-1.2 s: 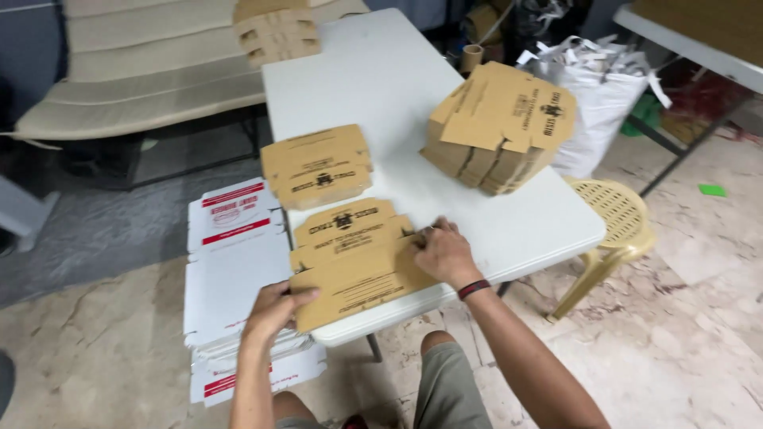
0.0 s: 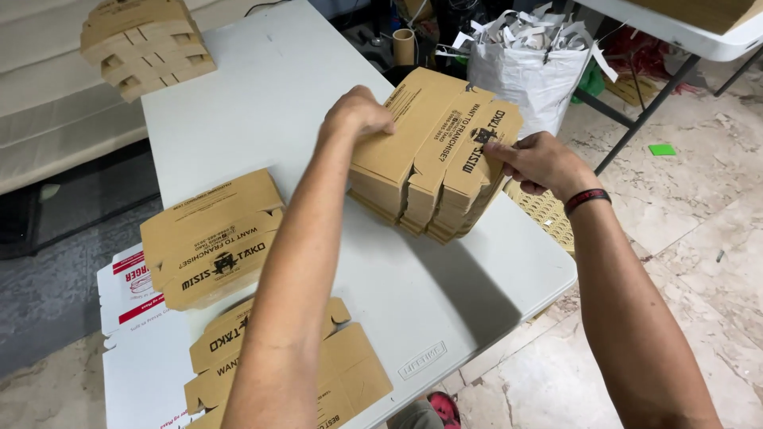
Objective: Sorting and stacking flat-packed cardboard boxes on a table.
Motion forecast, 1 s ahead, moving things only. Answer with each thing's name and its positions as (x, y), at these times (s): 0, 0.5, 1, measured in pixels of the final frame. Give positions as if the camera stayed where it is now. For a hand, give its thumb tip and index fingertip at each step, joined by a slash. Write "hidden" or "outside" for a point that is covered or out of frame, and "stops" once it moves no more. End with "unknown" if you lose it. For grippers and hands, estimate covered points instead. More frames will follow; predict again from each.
bundle of flat brown printed cardboard boxes: (435, 133) (441, 130) (458, 110)
left hand: (395, 132)/(371, 108) (406, 127)/(378, 103) (434, 122)/(429, 107)
right hand: (490, 145)/(509, 174) (482, 148)/(509, 178) (530, 162)/(517, 172)

